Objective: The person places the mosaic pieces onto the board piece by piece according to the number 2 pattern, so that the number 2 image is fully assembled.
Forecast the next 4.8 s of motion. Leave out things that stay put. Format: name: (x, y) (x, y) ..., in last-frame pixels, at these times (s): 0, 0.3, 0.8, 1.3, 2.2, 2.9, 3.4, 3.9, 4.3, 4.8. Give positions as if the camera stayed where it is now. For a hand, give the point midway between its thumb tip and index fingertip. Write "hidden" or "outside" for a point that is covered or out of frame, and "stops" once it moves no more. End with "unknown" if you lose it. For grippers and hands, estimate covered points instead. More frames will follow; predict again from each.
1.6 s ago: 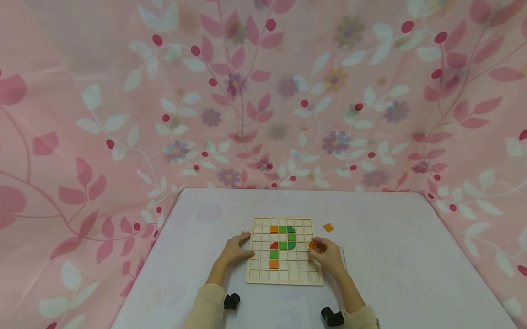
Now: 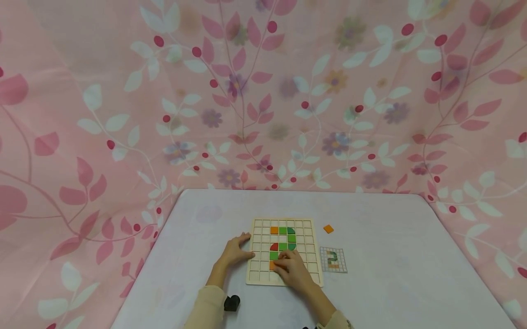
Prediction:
orange square mosaic tile: (329, 228) (329, 228) (329, 228) (329, 228) (329, 228) (327, 229) (330, 228) (311, 244) (300, 257) (293, 261)
right hand: (271, 268) (273, 267) (277, 266) (275, 269) (311, 239) (327, 229) (329, 231) (309, 247) (297, 260) (290, 261)

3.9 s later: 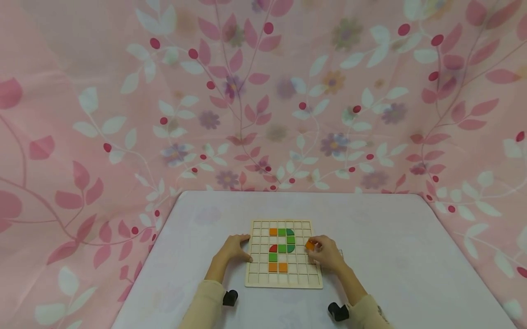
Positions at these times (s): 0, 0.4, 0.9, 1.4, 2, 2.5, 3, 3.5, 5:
orange square mosaic tile: (310, 245) (299, 259) (292, 262) (290, 264) stops
right hand: (308, 248) (296, 262) (289, 263) (283, 264) (282, 270) stops

